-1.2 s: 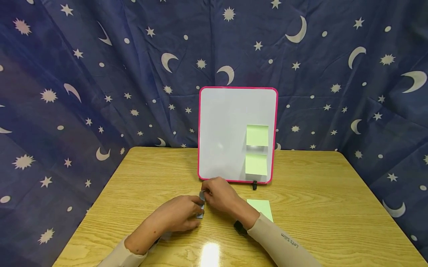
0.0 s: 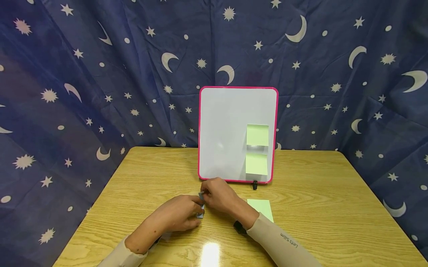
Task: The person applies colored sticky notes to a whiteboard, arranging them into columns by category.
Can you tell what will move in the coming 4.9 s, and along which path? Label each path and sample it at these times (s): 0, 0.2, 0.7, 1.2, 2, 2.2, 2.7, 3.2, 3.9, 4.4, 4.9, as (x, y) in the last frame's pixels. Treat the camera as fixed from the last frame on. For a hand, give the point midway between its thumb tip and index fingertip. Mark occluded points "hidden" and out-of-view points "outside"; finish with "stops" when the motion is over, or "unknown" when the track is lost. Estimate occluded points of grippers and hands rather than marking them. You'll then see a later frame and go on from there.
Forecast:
light blue sticky note strip: (201, 197) (202, 196) (202, 185) (203, 178) (214, 163) (217, 160) (222, 150) (225, 143) (228, 134) stops
right hand: (202, 195) (203, 194) (203, 186) (205, 182) (217, 166) (219, 162) (224, 151) (228, 144) (229, 135) stops

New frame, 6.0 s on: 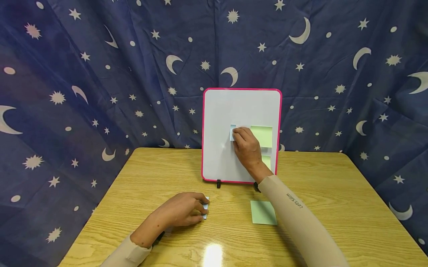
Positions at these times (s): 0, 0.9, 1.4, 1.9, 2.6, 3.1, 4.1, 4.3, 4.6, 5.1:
left hand: (205, 216) (205, 215) (205, 215) (206, 212) (210, 186) (219, 164) (237, 141) (238, 139) unknown
right hand: (234, 135) (231, 140) (230, 145) stops

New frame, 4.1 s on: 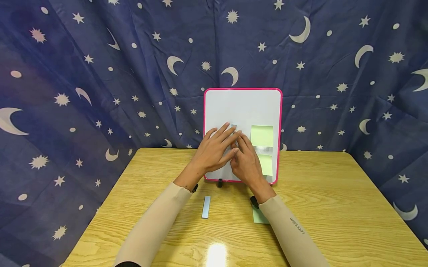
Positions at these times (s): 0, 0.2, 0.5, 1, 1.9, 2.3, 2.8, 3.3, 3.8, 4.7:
right hand: (232, 146) (233, 147) (232, 147) (232, 147) (232, 147) (232, 148) (231, 148) (232, 149) (231, 152) (226, 163)

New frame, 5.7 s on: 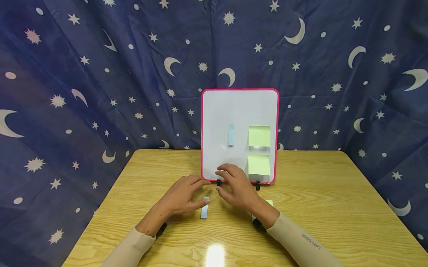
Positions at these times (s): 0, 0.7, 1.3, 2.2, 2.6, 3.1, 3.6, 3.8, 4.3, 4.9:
left hand: (209, 192) (207, 205) (204, 208) (203, 208) (203, 208) (203, 208) (201, 207) (199, 208) (199, 213) (203, 214)
right hand: (216, 181) (210, 193) (206, 205) (204, 214) (203, 212) (205, 205) (205, 199) stops

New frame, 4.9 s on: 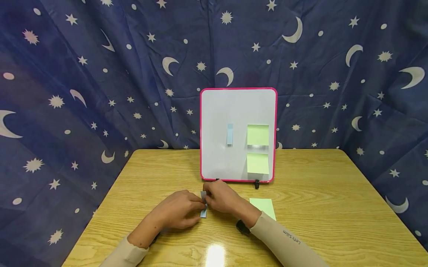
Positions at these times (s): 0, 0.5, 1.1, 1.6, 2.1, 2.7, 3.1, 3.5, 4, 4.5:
light blue sticky note strip: (204, 202) (204, 200) (205, 197) (205, 197) (205, 196) (205, 184) (206, 181) (211, 179) (217, 172) (220, 171)
right hand: (204, 197) (208, 196) (207, 193) (207, 192) (207, 190) (207, 186) (209, 184) (213, 181) (216, 176) (222, 172)

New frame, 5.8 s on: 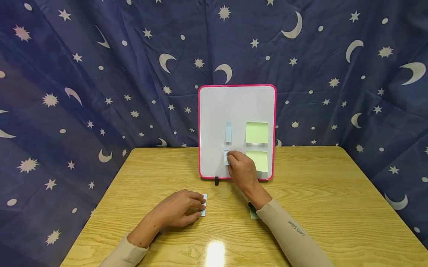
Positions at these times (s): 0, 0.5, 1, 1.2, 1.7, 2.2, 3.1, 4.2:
left hand: (202, 211) (203, 211) (202, 212) (202, 212) (202, 211) (203, 211) (202, 212) (206, 202)

